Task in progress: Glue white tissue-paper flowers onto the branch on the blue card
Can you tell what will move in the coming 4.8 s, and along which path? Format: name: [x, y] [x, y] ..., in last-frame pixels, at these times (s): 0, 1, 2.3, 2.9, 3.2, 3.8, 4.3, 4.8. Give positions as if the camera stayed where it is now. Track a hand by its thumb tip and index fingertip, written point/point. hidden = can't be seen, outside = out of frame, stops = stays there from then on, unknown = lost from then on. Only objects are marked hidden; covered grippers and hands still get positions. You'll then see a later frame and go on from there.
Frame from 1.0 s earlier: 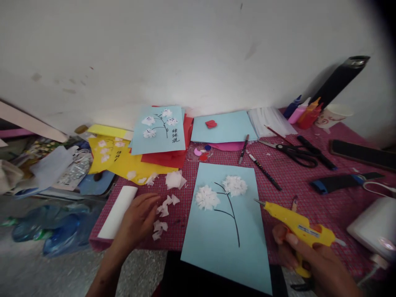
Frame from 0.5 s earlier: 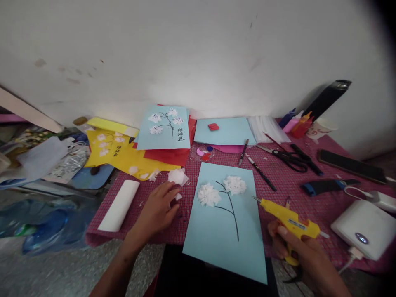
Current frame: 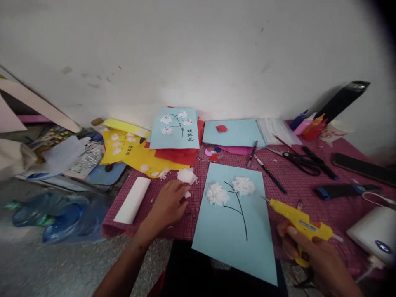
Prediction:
yellow hot glue gun: [302, 224] [303, 223] [275, 206] [281, 204] [256, 197] [248, 196] [246, 195] [254, 197]
small white tissue-paper petal: hidden [184, 195] [216, 187] [227, 188] stops
left hand: [184, 201]/[190, 189] [185, 195]/[183, 198] [218, 187]/[213, 185] [230, 190]/[227, 192] [228, 190]/[225, 192] stops
right hand: [287, 227]/[282, 233] [287, 228]/[281, 236] [267, 214]/[268, 227] [272, 212]/[279, 228] [251, 205]/[260, 221] [245, 203]/[252, 216] [244, 203]/[251, 216] [253, 205]/[260, 218]

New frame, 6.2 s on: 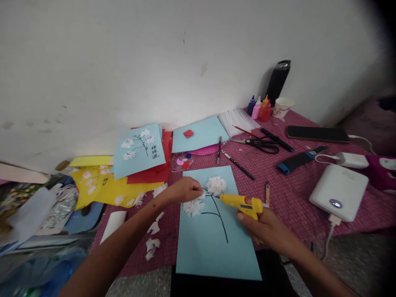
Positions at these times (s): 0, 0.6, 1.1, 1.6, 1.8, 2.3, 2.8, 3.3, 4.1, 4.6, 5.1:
yellow hot glue gun: [244, 204] [244, 204] [244, 204] [244, 205] [244, 204] [244, 205] [245, 203] [258, 213] [274, 195] [279, 194] [279, 194]
left hand: [200, 193]/[199, 199] [196, 198]/[193, 205] [192, 194]/[201, 189] [199, 196]/[198, 200] [199, 198]/[198, 202] [170, 196]/[177, 188] [183, 239]/[188, 227] [199, 287]/[202, 260] [197, 264]/[201, 244] [190, 179]/[193, 170] [177, 178]/[182, 178]
right hand: [238, 215]/[238, 218] [238, 215]/[241, 222] [238, 215]/[242, 222] [238, 216]/[242, 223] [238, 216]/[240, 221] [238, 215]/[246, 227] [239, 213]/[251, 234] [248, 224]/[251, 234] [269, 198]/[264, 201] [274, 199]/[267, 202] [275, 199]/[268, 202]

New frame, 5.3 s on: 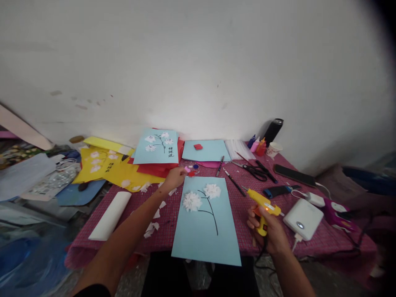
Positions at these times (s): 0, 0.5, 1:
yellow hot glue gun: [264, 204] [264, 204] [254, 200]
left hand: [186, 175]/[188, 174] [183, 171]/[184, 166] [191, 169]/[193, 167]
right hand: [260, 207]/[254, 209] [259, 207]/[255, 208] [248, 205]/[250, 216]

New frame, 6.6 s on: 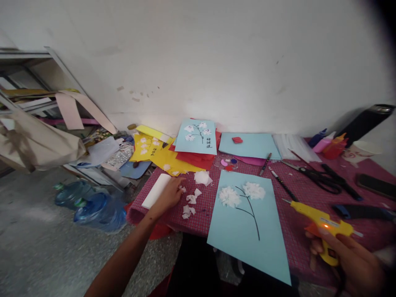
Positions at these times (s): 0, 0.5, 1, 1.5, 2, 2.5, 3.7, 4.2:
yellow hot glue gun: hidden [321, 221] [322, 221] [317, 221] [349, 241] [339, 236] [311, 242] [270, 237]
left hand: [182, 189]/[186, 180] [177, 189]/[182, 186] [177, 190]/[182, 186] [177, 193]/[181, 187] [186, 207]/[192, 204] [204, 224]/[212, 219] [212, 224]/[215, 223] [212, 223]/[215, 222]

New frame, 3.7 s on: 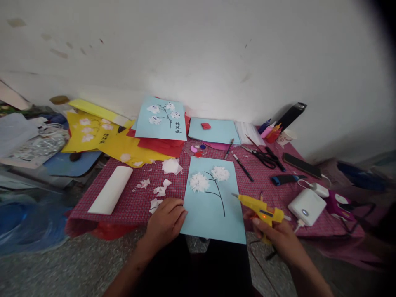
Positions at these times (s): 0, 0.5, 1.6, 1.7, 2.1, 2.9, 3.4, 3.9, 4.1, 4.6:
yellow hot glue gun: [262, 210] [235, 213] [226, 213] [226, 213] [227, 214] [227, 213] [226, 213] [225, 212] [224, 211] [223, 208]
right hand: [253, 218]/[248, 216] [230, 223]/[227, 225] [223, 222]/[224, 227] [223, 222]/[226, 228] [224, 222]/[227, 229] [223, 221]/[225, 228] [224, 220]/[225, 226] [223, 220]/[225, 227] [222, 218]/[226, 227] [222, 217]/[223, 222]

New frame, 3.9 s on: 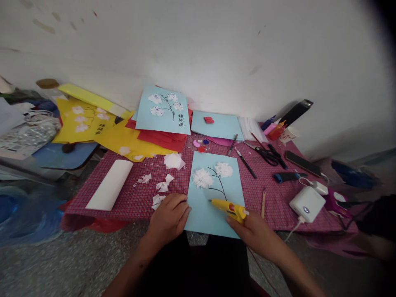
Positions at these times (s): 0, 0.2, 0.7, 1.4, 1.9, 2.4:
yellow hot glue gun: [230, 209] [230, 208] [228, 205] [224, 201] [272, 192] [281, 189]
left hand: [187, 210]/[191, 208] [187, 210]/[190, 208] [187, 210]/[190, 208] [188, 210]/[190, 208] [188, 213]/[191, 212] [154, 196]/[156, 191]
right hand: [229, 217]/[229, 224] [228, 216]/[231, 224] [228, 215]/[228, 219] [228, 210]/[232, 212] [265, 199]/[261, 206] [275, 195]/[269, 197]

